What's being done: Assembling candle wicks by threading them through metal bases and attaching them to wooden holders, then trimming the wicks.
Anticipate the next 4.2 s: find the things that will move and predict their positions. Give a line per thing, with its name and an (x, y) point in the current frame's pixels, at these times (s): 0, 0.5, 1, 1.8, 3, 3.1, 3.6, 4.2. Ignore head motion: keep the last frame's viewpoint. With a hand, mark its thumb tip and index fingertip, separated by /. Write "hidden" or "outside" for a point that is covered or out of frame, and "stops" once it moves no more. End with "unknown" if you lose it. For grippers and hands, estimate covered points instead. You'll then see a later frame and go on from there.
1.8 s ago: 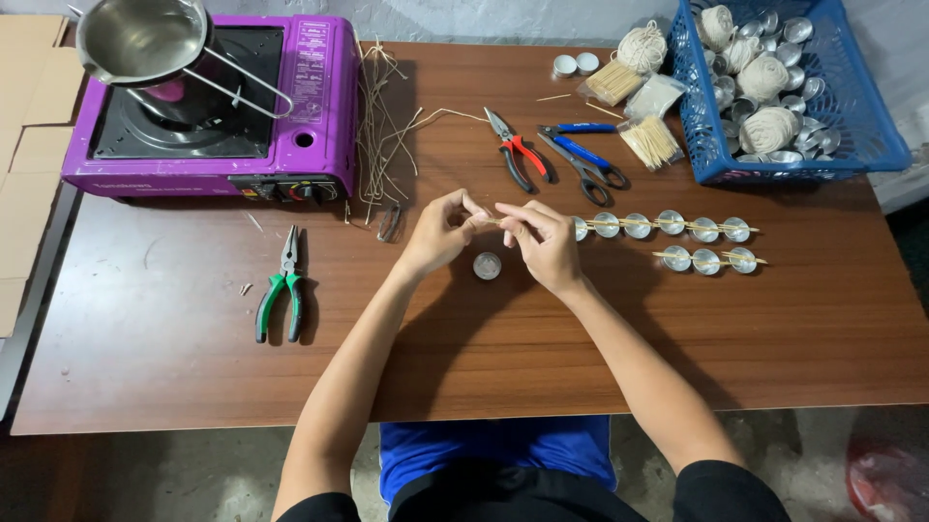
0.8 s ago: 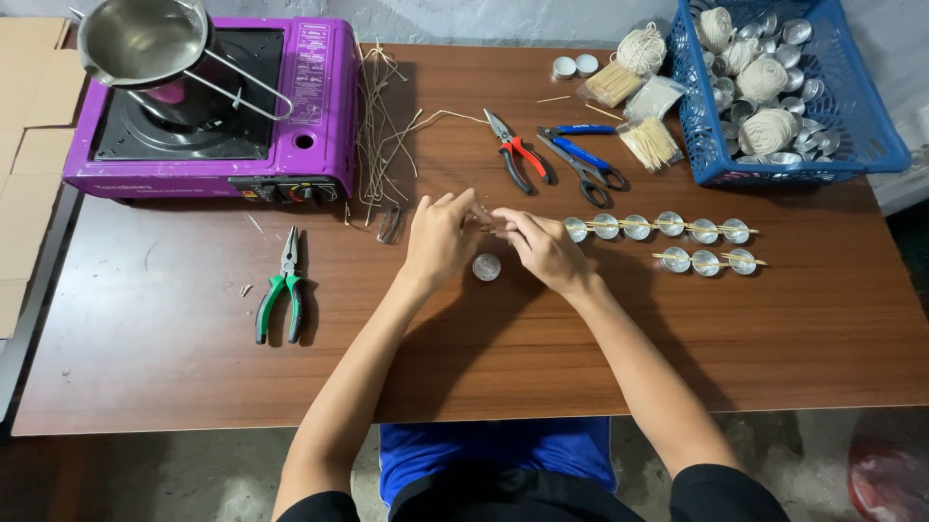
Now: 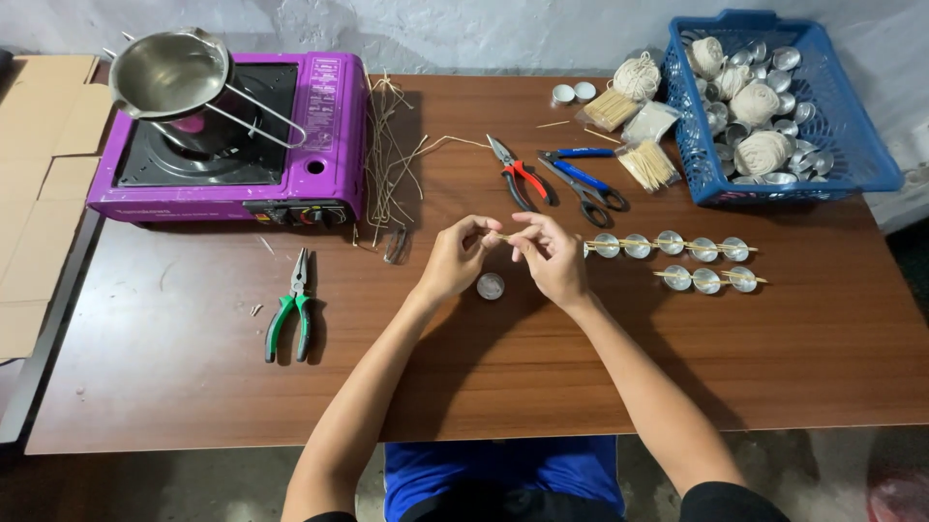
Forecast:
thin wooden stick wick holder: (502, 236) (506, 231) (503, 237) (505, 236) (486, 260) (487, 260) (494, 242) (498, 238)
left hand: (499, 236)/(499, 227) (510, 238)/(509, 235) (504, 242)/(501, 236) (502, 237)/(494, 245) (486, 261)/(485, 273) (486, 262)/(484, 276) (494, 251)/(497, 240) (498, 238)/(491, 212)
right hand: (512, 234)/(512, 218) (515, 230)/(515, 213) (510, 237)/(509, 220) (512, 239)/(511, 222) (501, 258)/(491, 253) (500, 258)/(490, 254) (499, 250)/(499, 235) (501, 242)/(506, 221)

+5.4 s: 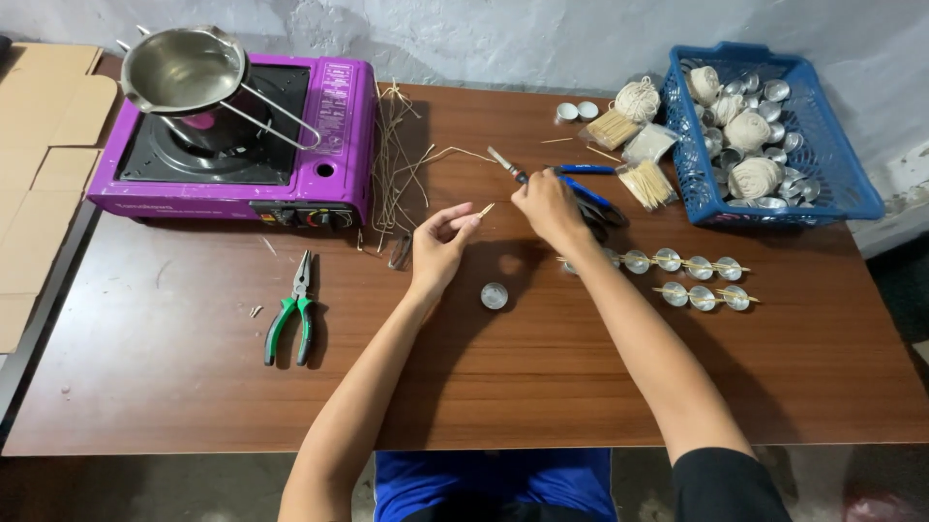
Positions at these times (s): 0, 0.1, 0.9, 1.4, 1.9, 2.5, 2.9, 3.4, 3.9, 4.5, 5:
red and black needle-nose pliers: (523, 178) (526, 177) (515, 247) stops
left hand: (477, 222)/(470, 202) (472, 218)/(466, 201) (482, 221)/(469, 201) (484, 223)/(468, 202) (487, 216)/(484, 209) (487, 216)/(485, 212) stops
right hand: (526, 188)/(536, 194) (533, 187)/(540, 200) (525, 268)/(530, 271) (522, 270)/(528, 271) (515, 257)/(527, 269) (516, 259)/(526, 272) (515, 260)/(528, 268) (517, 261)/(529, 272) stops

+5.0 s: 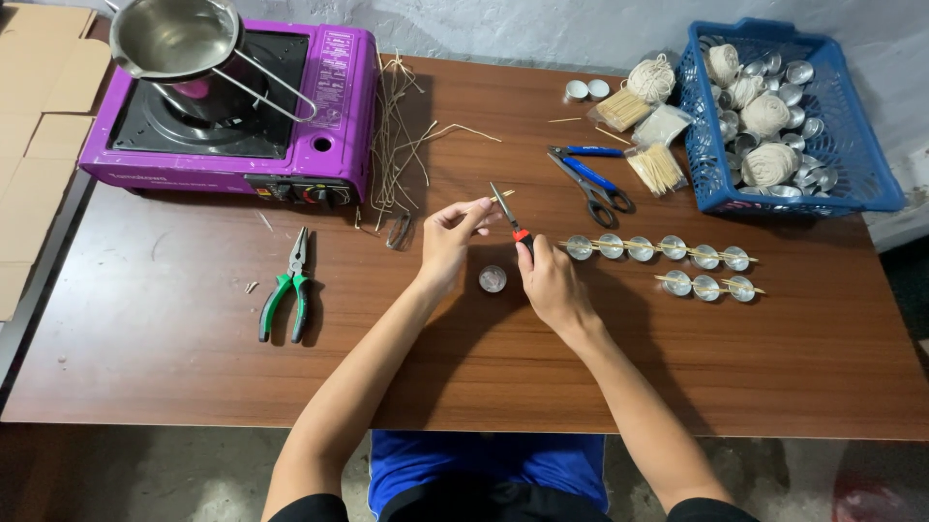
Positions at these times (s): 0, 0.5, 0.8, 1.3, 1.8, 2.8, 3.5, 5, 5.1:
thin wooden stick wick holder: (496, 199) (491, 193) (492, 195) (492, 197) (493, 197) (487, 197) (489, 196) (477, 191) (469, 187)
left hand: (491, 202)/(491, 198) (486, 197)/(483, 189) (490, 201)/(483, 190) (495, 202)/(485, 191) (494, 202)/(485, 191) (486, 202)/(478, 186) (486, 200)/(485, 197) (474, 192)/(477, 193) (464, 190)/(468, 192)

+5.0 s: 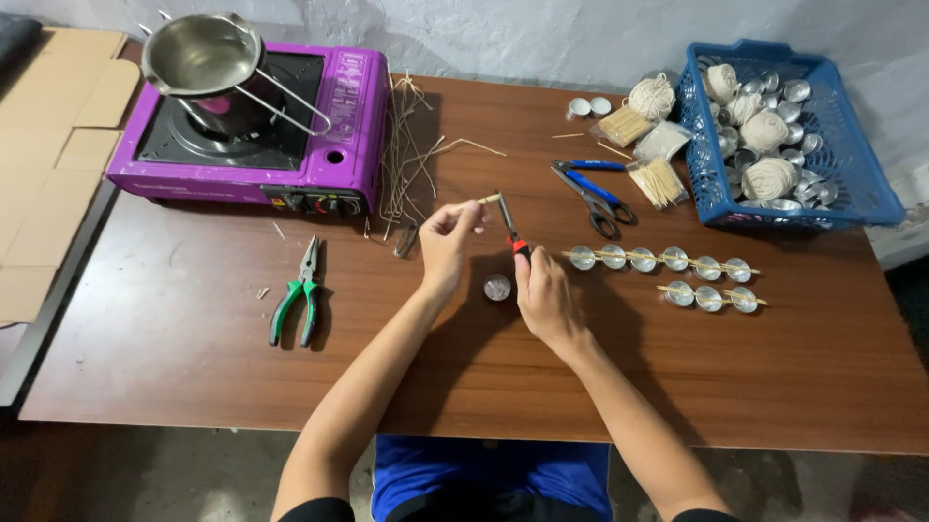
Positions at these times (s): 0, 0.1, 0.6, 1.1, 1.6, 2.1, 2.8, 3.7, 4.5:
thin wooden stick wick holder: (482, 202) (474, 199) (455, 196) (462, 199) (494, 218) (497, 246) (501, 255) stops
red and black needle-nose pliers: (520, 246) (525, 240) (538, 184) (513, 172) stops
black-handled scissors: (595, 204) (595, 204) (595, 204) (595, 204) (595, 204) (595, 204) (600, 206) (592, 179) (522, 209)
long waxed wick string: (457, 141) (457, 141) (457, 141) (457, 141) (457, 141) (457, 141) (472, 143) (473, 116) (468, 165)
left hand: (479, 202)/(482, 203) (469, 200)/(473, 203) (452, 197)/(453, 199) (460, 198)/(456, 192) (496, 219)/(493, 218) (482, 218)/(482, 214) (481, 149)/(481, 139) (488, 115)/(486, 114) (514, 181)/(510, 181)
right hand: (516, 255)/(527, 268) (524, 252)/(533, 265) (536, 201)/(553, 197) (513, 194)/(520, 175) (500, 223)/(496, 214) (512, 247)/(511, 243) (608, 233)/(613, 217) (588, 209)/(583, 198) (500, 222)/(508, 231)

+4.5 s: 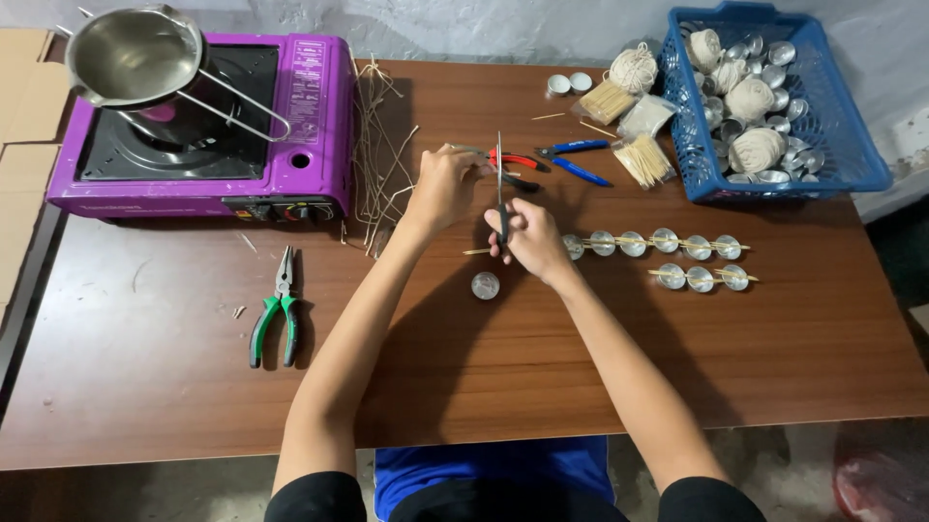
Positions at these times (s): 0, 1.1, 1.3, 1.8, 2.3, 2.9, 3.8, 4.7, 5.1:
thin wooden stick wick holder: (479, 251) (479, 251) (479, 251) (479, 251) (479, 251) (483, 248) (502, 238) stops
black-handled scissors: (502, 207) (509, 239) (535, 217) (582, 171) (573, 179) stops
long waxed wick string: (443, 157) (442, 157) (444, 139) (446, 153) (443, 159) (425, 169) stops
short wick piece: hidden hidden hidden hidden hidden (460, 203) (486, 224) (486, 229) (492, 237)
left hand: (492, 171)/(488, 170) (489, 188)/(492, 189) (473, 139)/(476, 135) (464, 173)/(463, 164) (466, 153)/(456, 147) (471, 208)/(472, 195) (492, 234)/(488, 223) (491, 238)/(489, 220) (496, 252)/(496, 230)
right hand: (481, 217)/(489, 225) (493, 243)/(499, 258) (527, 235)/(533, 232) (595, 192)/(588, 168) (589, 198)/(593, 181) (489, 252)/(491, 244) (503, 247)/(502, 236) stops

